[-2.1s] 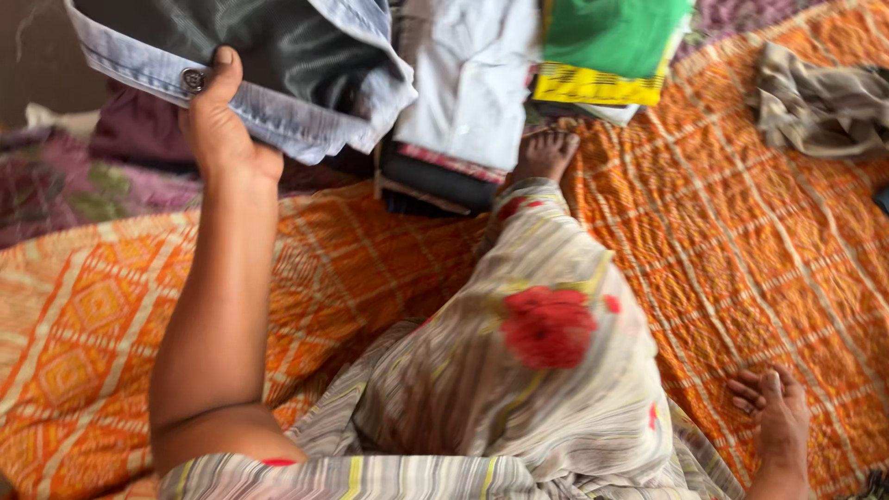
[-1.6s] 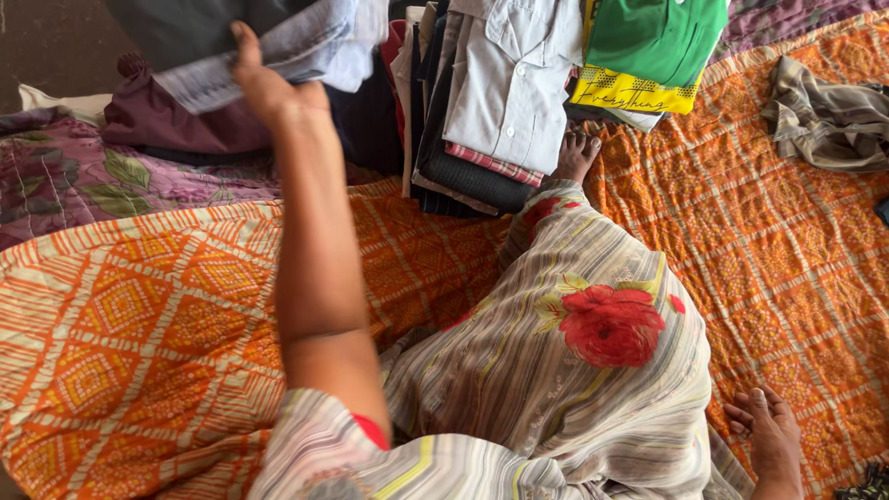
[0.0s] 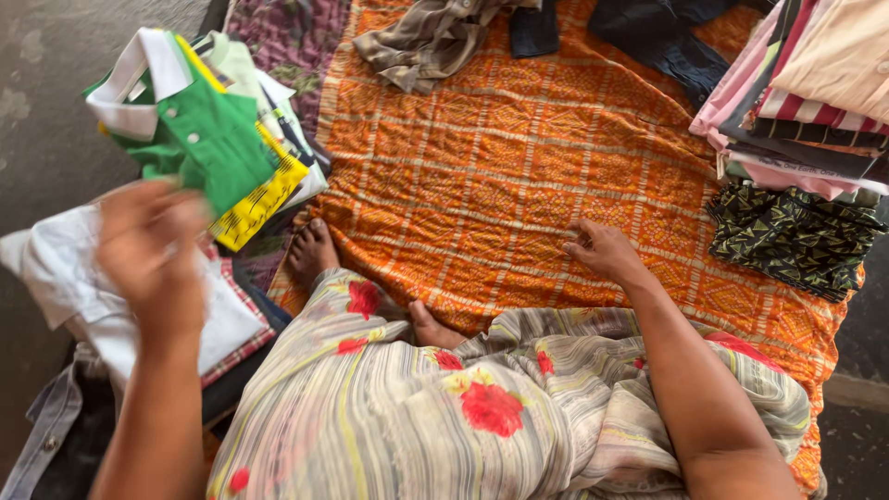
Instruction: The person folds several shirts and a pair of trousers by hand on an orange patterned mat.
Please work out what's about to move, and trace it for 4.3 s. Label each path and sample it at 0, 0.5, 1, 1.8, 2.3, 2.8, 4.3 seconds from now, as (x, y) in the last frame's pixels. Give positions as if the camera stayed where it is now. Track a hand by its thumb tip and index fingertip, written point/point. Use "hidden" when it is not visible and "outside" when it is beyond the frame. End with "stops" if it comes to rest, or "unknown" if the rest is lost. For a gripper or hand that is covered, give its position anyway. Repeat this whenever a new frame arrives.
brown and beige striped shirt: (428, 39) (428, 39) (428, 39) (420, 62) (491, 108) (469, 121) (494, 164)
left hand: (196, 206)/(174, 194) (405, 195)/(401, 170) (406, 164)/(397, 134) (399, 128)/(397, 119) (481, 287)/(485, 295) (444, 311)/(456, 306) (445, 256)/(461, 249)
right hand: (566, 246)/(573, 228) (576, 227)/(579, 229) (576, 227)/(581, 220) (577, 232)/(579, 225) (577, 232)/(580, 224) (544, 247)/(548, 207) (534, 262)/(533, 227)

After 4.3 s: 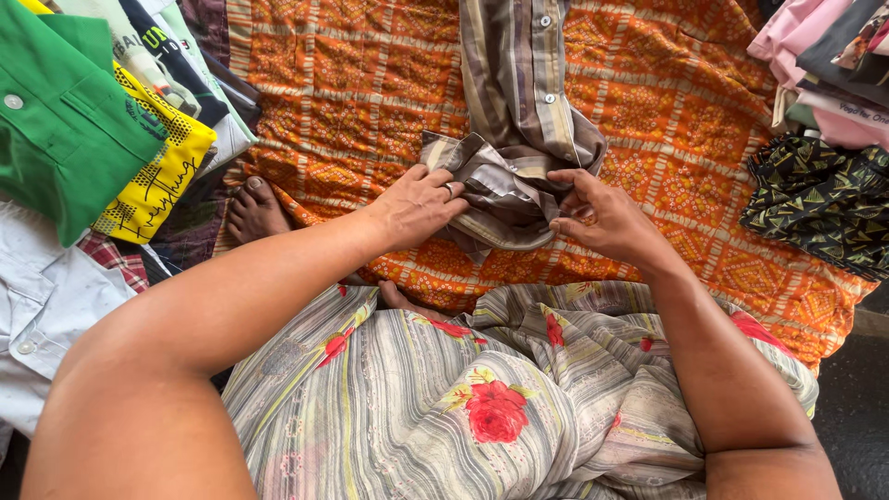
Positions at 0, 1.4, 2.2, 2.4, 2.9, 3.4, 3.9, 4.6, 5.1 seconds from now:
left hand: (436, 214)/(457, 205) (452, 223)/(448, 217) (509, 247)/(500, 223) (480, 250)/(489, 210) (466, 224)/(459, 216) (478, 194)/(467, 179) (485, 218)/(467, 206) (469, 139)/(476, 145) (486, 162)/(483, 160)
right hand: (552, 227)/(552, 177) (581, 188)/(573, 167) (525, 250)/(524, 221) (543, 228)/(539, 212) (548, 226)/(540, 211) (550, 220)/(549, 212) (554, 228)/(547, 221) (496, 293)/(493, 247) (558, 205)/(584, 164)

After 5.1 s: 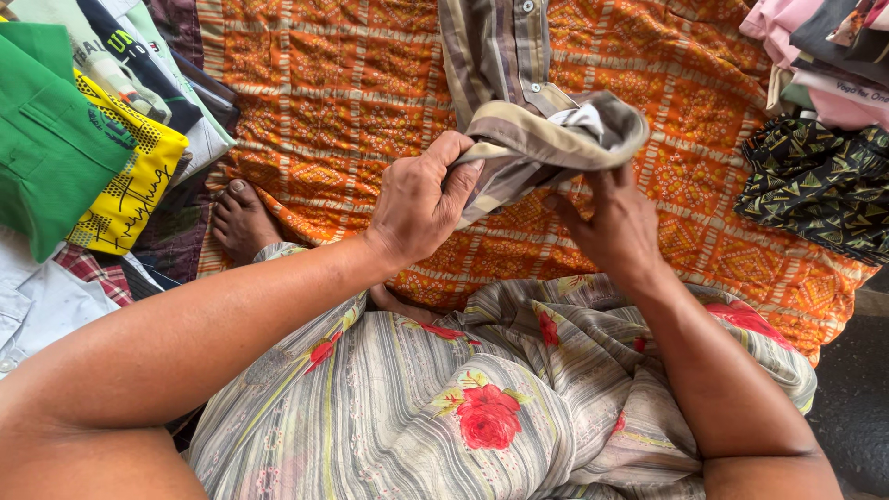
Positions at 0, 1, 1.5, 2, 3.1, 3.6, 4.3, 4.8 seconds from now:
brown and beige striped shirt: (528, 118) (539, 116) (600, 77) (555, 217) (620, 265) (720, 336) (524, 45) (502, 58)
left hand: (479, 160)/(476, 158) (421, 212)/(410, 200) (289, 88)/(292, 39) (404, 294)/(421, 284) (484, 376)/(494, 359) (494, 354)/(502, 360) (369, 133)/(331, 101) (343, 165)/(326, 109)
right hand: (554, 201)/(581, 159) (612, 154)/(648, 106) (721, 231)/(835, 170) (685, 315)/(693, 283) (852, 321)/(886, 323) outside (626, 129)/(645, 81) (611, 149)/(658, 121)

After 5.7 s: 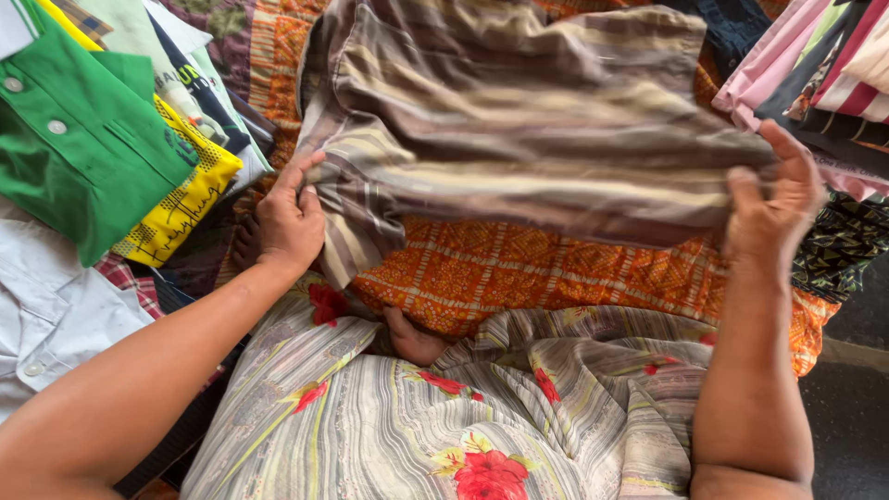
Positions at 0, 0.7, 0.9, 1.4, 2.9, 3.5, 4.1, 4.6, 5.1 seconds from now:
brown and beige striped shirt: (514, 125) (510, 143) (505, 153) (498, 151) (489, 147) (504, 147) (503, 148) (512, 147) (512, 147)
left hand: (305, 193)/(315, 157) (327, 257)/(336, 228) (342, 260)/(339, 238) (305, 119)/(273, 99) (348, 269)/(339, 233) (350, 287)/(362, 276) (378, 263)/(372, 247) (368, 257)/(356, 189) (404, 261)/(400, 198)
right hand: (721, 175)/(747, 129) (681, 240)/(703, 185) (672, 236)/(697, 187) (622, 212)/(640, 174) (625, 208)/(647, 171) (627, 220)/(647, 175) (619, 210)/(641, 168) (609, 237)/(638, 172) (554, 221)/(575, 170)

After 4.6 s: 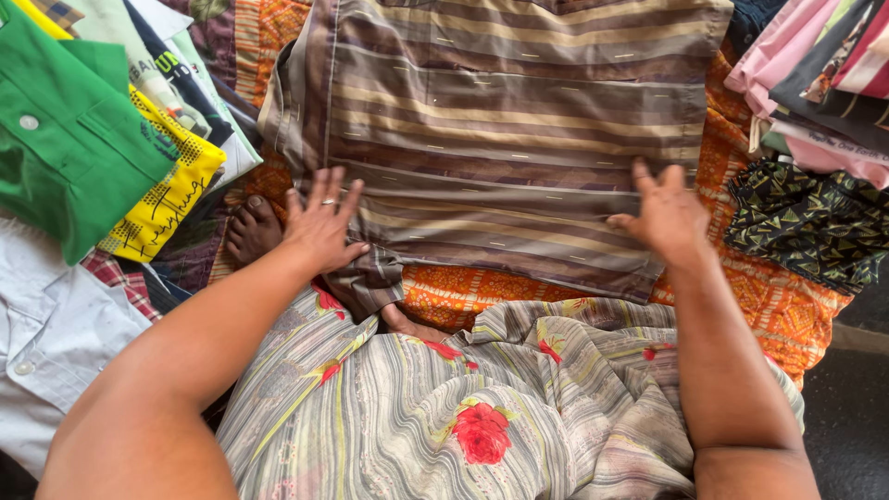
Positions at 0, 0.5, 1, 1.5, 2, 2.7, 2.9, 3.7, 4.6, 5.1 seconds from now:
brown and beige striped shirt: (507, 136) (507, 136) (507, 136) (526, 132) (516, 128) (520, 92) (516, 89) (520, 87) (528, 131) (522, 131)
left hand: (367, 247)/(355, 178) (403, 251)/(399, 187) (388, 288)/(368, 217) (374, 266)/(399, 241) (379, 218)/(377, 223) (337, 146)/(303, 112) (337, 161)/(305, 127) (331, 149)/(323, 142) (343, 201)/(332, 184) (344, 217)/(333, 174)
right hand: (609, 227)/(639, 160) (554, 210)/(575, 159) (621, 254)/(665, 192) (643, 271)/(720, 208) (678, 232)/(711, 210) (682, 193)/(702, 179) (680, 193)/(703, 179) (689, 192)/(683, 199) (702, 223)/(706, 233) (711, 225)/(721, 233)

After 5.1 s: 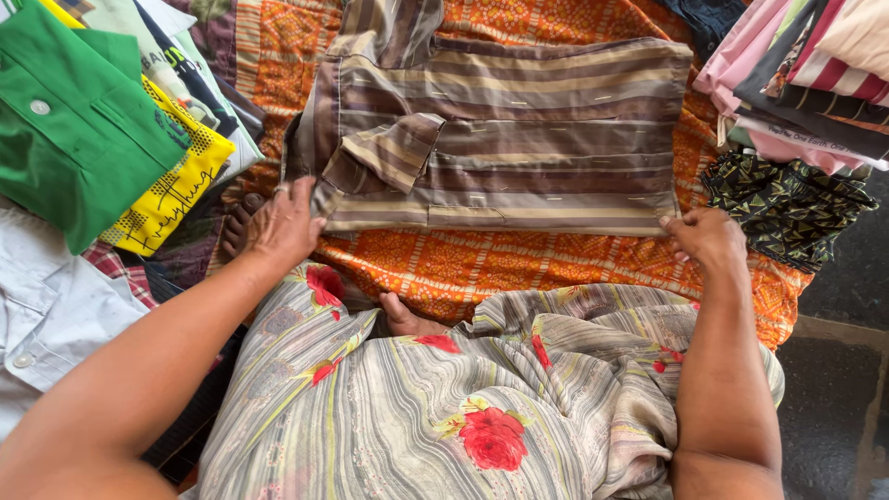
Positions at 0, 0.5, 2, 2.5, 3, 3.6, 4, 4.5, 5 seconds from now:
brown and beige striped shirt: (493, 136) (481, 130) (481, 130) (478, 132) (478, 131) (475, 117) (470, 124) (473, 132) (474, 135)
left hand: (322, 220)/(310, 178) (475, 484)/(514, 443) (340, 252)/(344, 211) (393, 211)/(393, 191) (364, 158)/(367, 151) (379, 188)/(402, 179) (371, 232)/(376, 201) (332, 188)/(320, 191) (321, 178)/(304, 165)
right hand: (667, 221)/(676, 229) (635, 192)/(651, 177) (563, 194)/(592, 154) (548, 188)/(574, 147) (545, 188)/(563, 155) (540, 193)/(554, 163) (538, 197)/(552, 165) stops

